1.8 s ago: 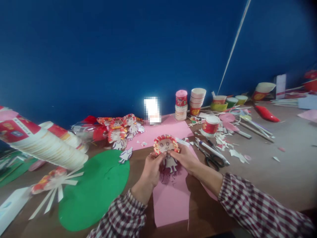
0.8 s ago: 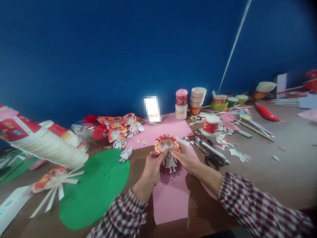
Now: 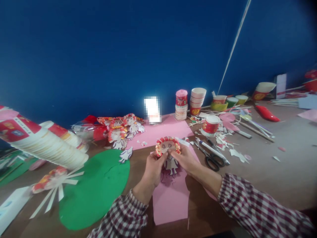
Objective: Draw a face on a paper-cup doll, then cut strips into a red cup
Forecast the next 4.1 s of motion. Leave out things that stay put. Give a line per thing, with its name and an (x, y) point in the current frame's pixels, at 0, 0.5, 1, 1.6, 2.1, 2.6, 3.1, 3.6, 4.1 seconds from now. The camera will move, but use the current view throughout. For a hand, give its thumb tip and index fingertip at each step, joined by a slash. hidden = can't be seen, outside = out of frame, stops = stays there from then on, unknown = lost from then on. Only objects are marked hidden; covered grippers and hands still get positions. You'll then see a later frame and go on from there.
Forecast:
left hand: (170, 152)/(168, 151) (168, 151)/(166, 150) (167, 150)/(165, 148) (167, 150)/(165, 151) (168, 150)/(166, 151) (168, 151)/(167, 152) (169, 151)/(167, 150) (168, 151)/(166, 149) (162, 147)/(164, 147)

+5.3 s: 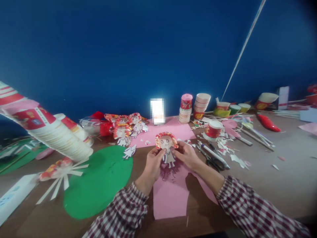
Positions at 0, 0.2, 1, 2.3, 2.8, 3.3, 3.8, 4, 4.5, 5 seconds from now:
paper doll with red fringed head: (167, 147) (167, 147) (171, 150) (168, 154) (168, 153) (170, 151) (169, 153) (170, 155) (169, 152) (169, 151)
left hand: (168, 148)/(165, 149) (168, 148)/(165, 149) (171, 150)/(170, 149) stops
right hand: (171, 152)/(170, 146) (171, 153)/(170, 147) (170, 151)/(169, 150) (170, 152)/(169, 151) (169, 151)/(169, 152) (173, 149)/(169, 149) (171, 152)/(170, 152) (173, 154)/(173, 151) unknown

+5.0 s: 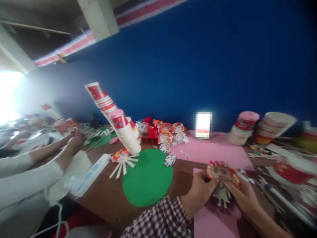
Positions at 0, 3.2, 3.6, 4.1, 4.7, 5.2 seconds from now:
paper doll with red fringed head: (222, 180) (160, 127) stops
left hand: (223, 179)/(219, 177) (215, 170)/(218, 174) (218, 174)/(218, 177) (218, 173)/(217, 172) (202, 204)/(204, 194) (208, 212)/(210, 201)
right hand: (220, 177)/(219, 173) (165, 124)/(168, 118) (203, 155)/(202, 148) (250, 185)/(246, 176) (261, 188)/(252, 182) (258, 189)/(252, 184)

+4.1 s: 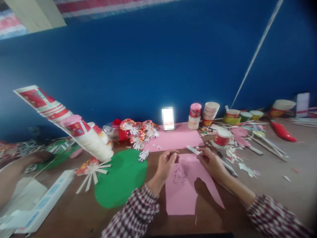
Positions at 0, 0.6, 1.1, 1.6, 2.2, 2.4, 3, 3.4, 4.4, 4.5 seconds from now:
red paper cup: (222, 138) (222, 138) (222, 138) (223, 134) (199, 172) (188, 183) (173, 168) (172, 170) (177, 153) (177, 153)
white glue stick: (193, 150) (193, 150) (193, 150) (193, 150) (193, 150) (193, 150) (192, 147) (203, 162) (208, 188) (208, 182)
left hand: (177, 153)/(178, 153) (171, 181)/(172, 174) (176, 186)/(177, 178) (175, 186)/(176, 176) (186, 189)/(178, 165) (192, 194)/(183, 165) (176, 170)/(167, 156) (174, 171)/(166, 157) (182, 164)/(169, 148) (194, 178)/(190, 161)
right hand: (199, 156)/(197, 150) (206, 156)/(202, 153) (204, 157)/(201, 155) (221, 136)/(225, 126) (203, 173)/(199, 153) (193, 186)/(187, 162) (195, 149)/(193, 151) (207, 165)/(203, 160) (213, 196)/(210, 189) (210, 190)/(209, 182)

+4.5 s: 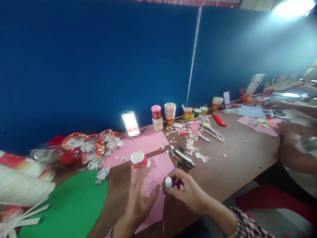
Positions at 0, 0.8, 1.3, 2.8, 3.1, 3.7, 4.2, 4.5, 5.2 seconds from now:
white glue stick: (169, 184) (160, 182) (163, 184) (155, 173) (155, 175) (155, 174) (169, 138) (178, 136) (177, 137)
clear glue stick cap: hidden hidden hidden (158, 161) (159, 164) (158, 168) (164, 139) (175, 134) (174, 135)
left hand: (155, 185)/(150, 168) (163, 186)/(162, 179) (164, 188)/(165, 181) (156, 177)/(156, 169) (156, 178)/(156, 170) (155, 179)/(156, 169) (155, 179)/(152, 167) (156, 181)/(155, 171) (143, 172)/(128, 163)
right hand: (170, 192)/(168, 184) (185, 162)/(183, 160) (184, 123)/(186, 120) (160, 160)/(157, 157) (160, 161)/(156, 158) (159, 165)/(156, 163) (174, 139)/(174, 139) (182, 138)/(185, 138) (174, 145)/(178, 148)

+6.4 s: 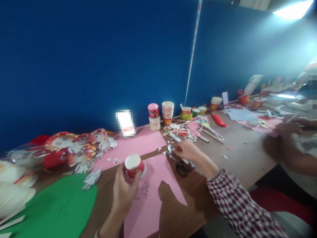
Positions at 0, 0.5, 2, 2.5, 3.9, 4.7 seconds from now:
white marker with blue band: (183, 158) (186, 158) hidden (162, 154) (152, 165) (147, 169)
blue marker cap: hidden hidden hidden (155, 162) (134, 171) (130, 170)
left hand: (139, 171)/(128, 161) (142, 173)/(130, 163) (133, 180)/(117, 166) (149, 194)/(144, 180) (132, 175)/(129, 169) (126, 173)/(124, 166)
right hand: (175, 151)/(178, 153) (175, 140)/(177, 142) unknown

